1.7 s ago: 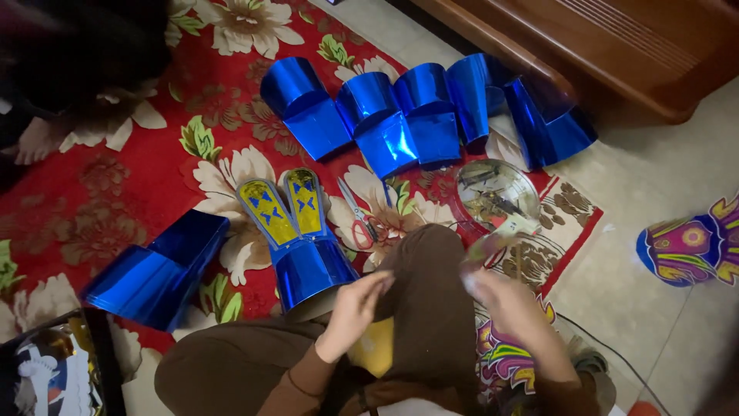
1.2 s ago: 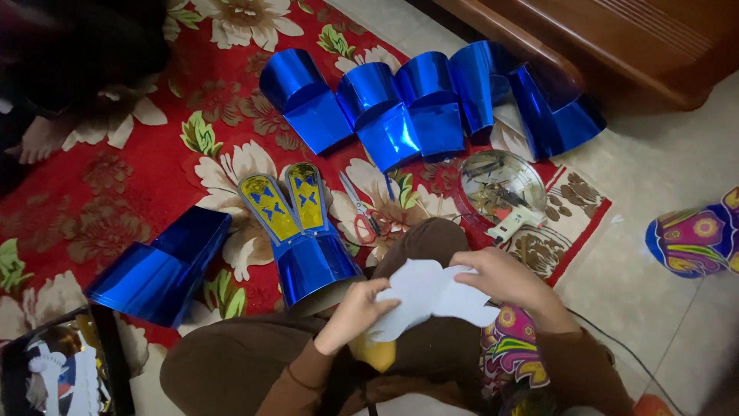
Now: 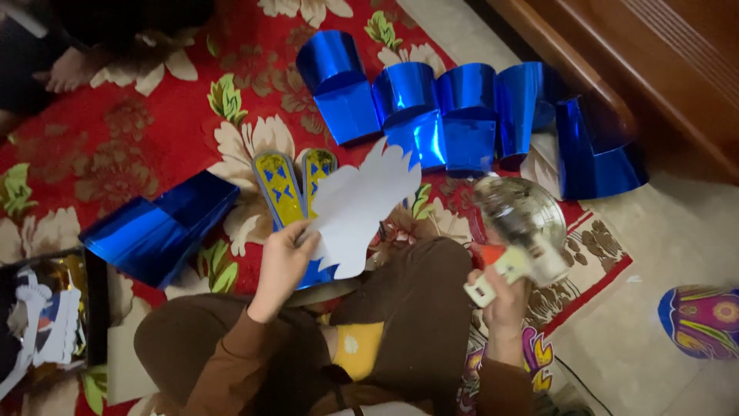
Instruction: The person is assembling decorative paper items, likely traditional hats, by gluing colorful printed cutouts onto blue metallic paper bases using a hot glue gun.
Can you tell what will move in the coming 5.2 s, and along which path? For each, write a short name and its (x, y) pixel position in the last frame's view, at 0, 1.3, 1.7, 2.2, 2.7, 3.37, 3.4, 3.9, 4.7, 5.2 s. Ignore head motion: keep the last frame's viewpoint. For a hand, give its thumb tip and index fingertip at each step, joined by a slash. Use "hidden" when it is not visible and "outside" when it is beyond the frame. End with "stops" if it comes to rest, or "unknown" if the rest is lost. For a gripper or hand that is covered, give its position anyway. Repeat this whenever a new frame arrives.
pink and yellow printed crown cutout with white back: (358, 206) (360, 197) (372, 206) (353, 215) (343, 230) (339, 210) (334, 209) (307, 197) (299, 180) (302, 195)
white hot glue gun with orange trigger: (520, 245) (404, 287) (414, 257) (450, 245) (549, 249) (539, 275) stops
left hand: (317, 237)/(319, 226) (314, 239)/(317, 227) (317, 247)/(325, 235) (305, 247)/(313, 235) (297, 268)/(293, 259) (304, 256)/(304, 243) (303, 256)/(302, 242) (302, 249)/(300, 237) (258, 205)/(254, 208) (265, 221)/(263, 223)
right hand: (491, 260)/(501, 245) (403, 319)/(402, 292) (400, 291)/(400, 282) (440, 281)/(441, 274) (538, 261)/(539, 254) (521, 275)/(537, 296) (523, 277)/(535, 297) (323, 261)/(308, 254) (347, 180)/(354, 179) (341, 205)/(346, 209)

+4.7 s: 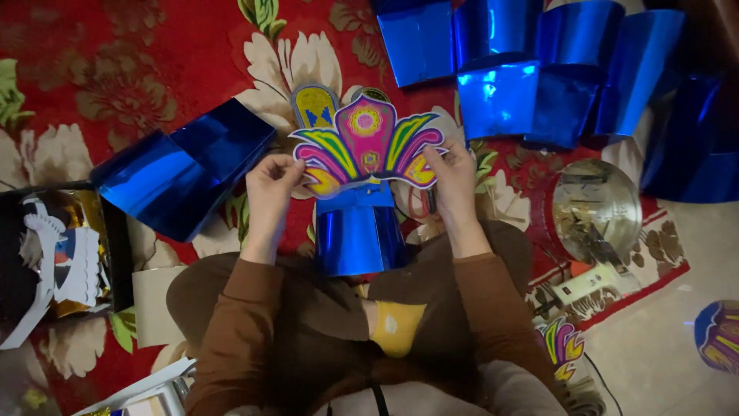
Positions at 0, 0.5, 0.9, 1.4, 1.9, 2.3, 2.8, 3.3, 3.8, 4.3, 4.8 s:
pink and yellow printed crown cutout with white back: (367, 146) (356, 164) (356, 169) (357, 172) (349, 168) (348, 172) (348, 178) (351, 173) (352, 174) (352, 167) (352, 167)
pink and yellow printed crown cutout with white back: (559, 349) (559, 349) (559, 349) (559, 349) (559, 349) (559, 349) (559, 349) (559, 349) (559, 349) (559, 349) (539, 347)
left hand: (306, 161)/(300, 163) (306, 168)/(303, 171) (307, 171)/(306, 174) (307, 177)/(306, 180) (312, 177)/(292, 182) (299, 174)/(287, 187) (338, 202)/(343, 174) (314, 218)/(341, 208) (301, 220)/(324, 212) (336, 259)/(335, 254) (441, 344)/(441, 346)
right hand: (422, 147)/(430, 146) (397, 160)/(402, 165) (396, 165)/(398, 171) (395, 171)/(397, 174) (374, 157)/(372, 146) (344, 180)/(336, 148) (341, 188)/(338, 153) (364, 192)/(354, 165) (382, 195)/(375, 167) (503, 277)/(518, 250) (540, 369)/(544, 363)

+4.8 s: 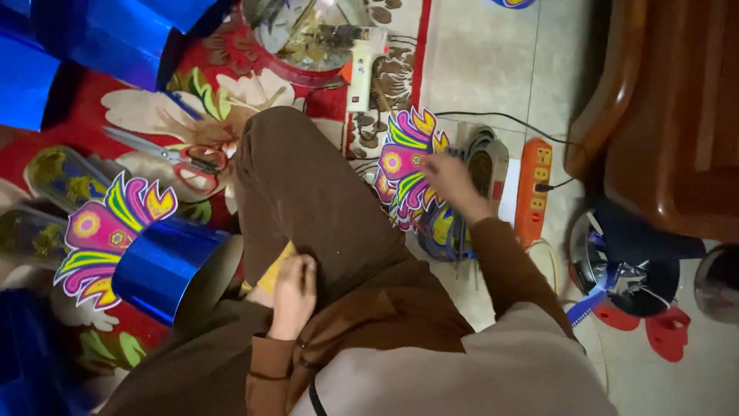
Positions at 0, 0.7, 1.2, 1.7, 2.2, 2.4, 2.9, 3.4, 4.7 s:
white hot glue gun with orange trigger: (361, 52) (361, 52) (361, 52) (361, 52) (348, 45) (350, 38) (283, 137) (289, 130) (302, 238)
pink and yellow printed crown cutout with white back: (410, 159) (415, 145) (377, 244) (322, 214) (245, 212) (171, 205) (62, 237) (115, 244) (303, 235)
left hand: (311, 265)/(314, 265) (320, 262)/(321, 264) (322, 268)/(282, 200) (278, 248)/(276, 242) (195, 268)/(193, 255) (129, 279)/(126, 267) (27, 328)/(13, 312) (84, 323)/(82, 318) (179, 240)/(186, 234)
right hand: (422, 174)/(422, 166) (412, 156)/(419, 160) (370, 229)/(361, 225) (363, 97)/(389, 94) (344, 86)/(354, 66) (306, 87)/(345, 72) (287, 186)/(276, 175) (293, 178)/(277, 165) (333, 199)/(293, 205)

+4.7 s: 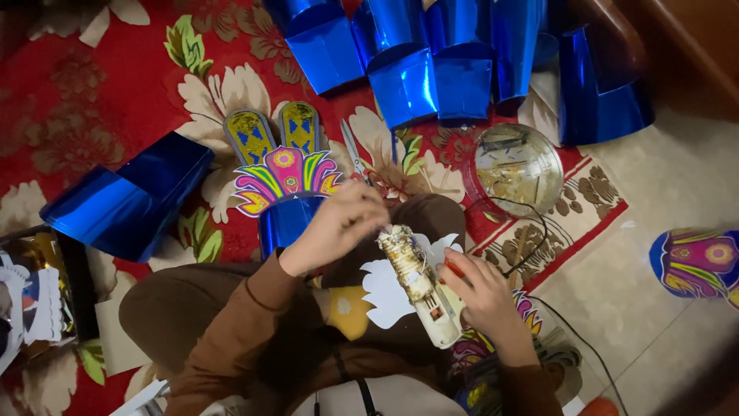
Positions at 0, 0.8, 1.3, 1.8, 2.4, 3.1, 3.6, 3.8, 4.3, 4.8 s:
white hot glue gun with orange trigger: (420, 289) (417, 283) (418, 279) (426, 282) (422, 267) (405, 268) (394, 260) (392, 261) stops
left hand: (383, 224)/(387, 224) (370, 228)/(389, 212) (362, 202)/(369, 199) (389, 240)/(392, 246) (381, 220)/(380, 212) (383, 225)/(374, 203) (375, 211)/(373, 194) (371, 212)/(369, 198) (370, 220)/(360, 214) (357, 212)/(357, 201)
right hand: (465, 286)/(442, 265) (467, 276)/(433, 262) (462, 276)/(431, 260) (450, 265)/(423, 257) (424, 240)/(417, 233) (416, 235)/(410, 227) (407, 229)/(402, 222) (404, 230)/(402, 223) stops

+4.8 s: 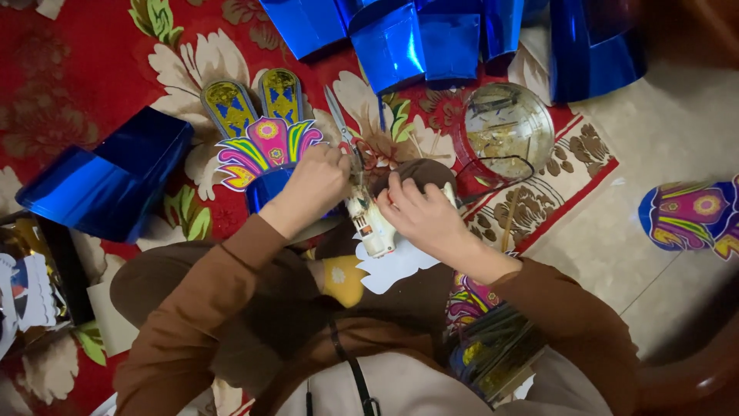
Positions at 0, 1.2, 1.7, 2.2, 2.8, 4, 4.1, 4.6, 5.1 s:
white hot glue gun with orange trigger: (369, 220) (379, 221) (500, 170) (563, 191) (548, 179) (537, 177) (535, 178) (527, 184) (547, 201)
left hand: (345, 179)/(344, 167) (302, 157)/(299, 148) (315, 156)/(315, 153) (455, 141)/(455, 138) (511, 158)/(501, 142) (496, 154)/(492, 145) (497, 153)/(493, 144) (493, 143)/(494, 137) (463, 127)/(457, 126)
right hand: (393, 195)/(385, 189) (413, 207)/(398, 200) (475, 201)/(490, 183) (544, 199)/(539, 193) (530, 183)/(521, 191) (514, 177)/(506, 190) (513, 178)/(503, 188) (510, 196)/(507, 184) (541, 216)/(540, 200)

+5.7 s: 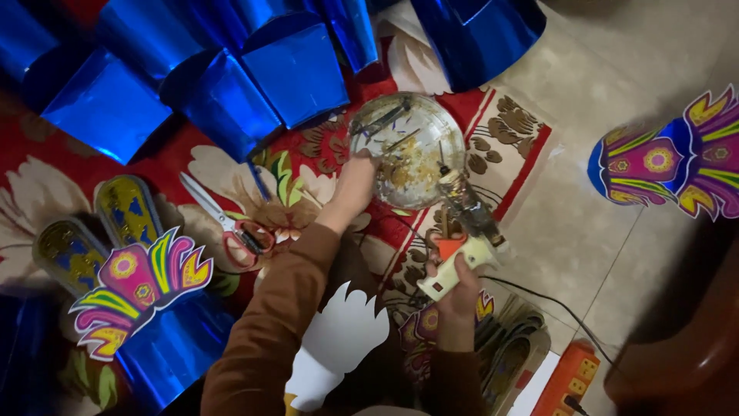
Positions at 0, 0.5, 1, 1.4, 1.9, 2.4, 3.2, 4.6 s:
white hot glue gun with orange trigger: (470, 228) (466, 222) (466, 227) (464, 228) (439, 227) (442, 230) (436, 227) (464, 222)
left hand: (368, 175)/(379, 169) (383, 171)/(383, 176) (377, 192)/(373, 185) (367, 181)/(377, 166) (402, 213)/(400, 203) (401, 218)/(406, 214) (412, 219)/(405, 208) (371, 163)/(372, 168)
right hand: (465, 252)/(462, 231) (455, 243)/(449, 223) (452, 250)/(449, 230) (449, 252)/(445, 234) (417, 247)/(416, 258) (424, 252)/(428, 270) (408, 254)/(415, 256) (447, 238)/(445, 229)

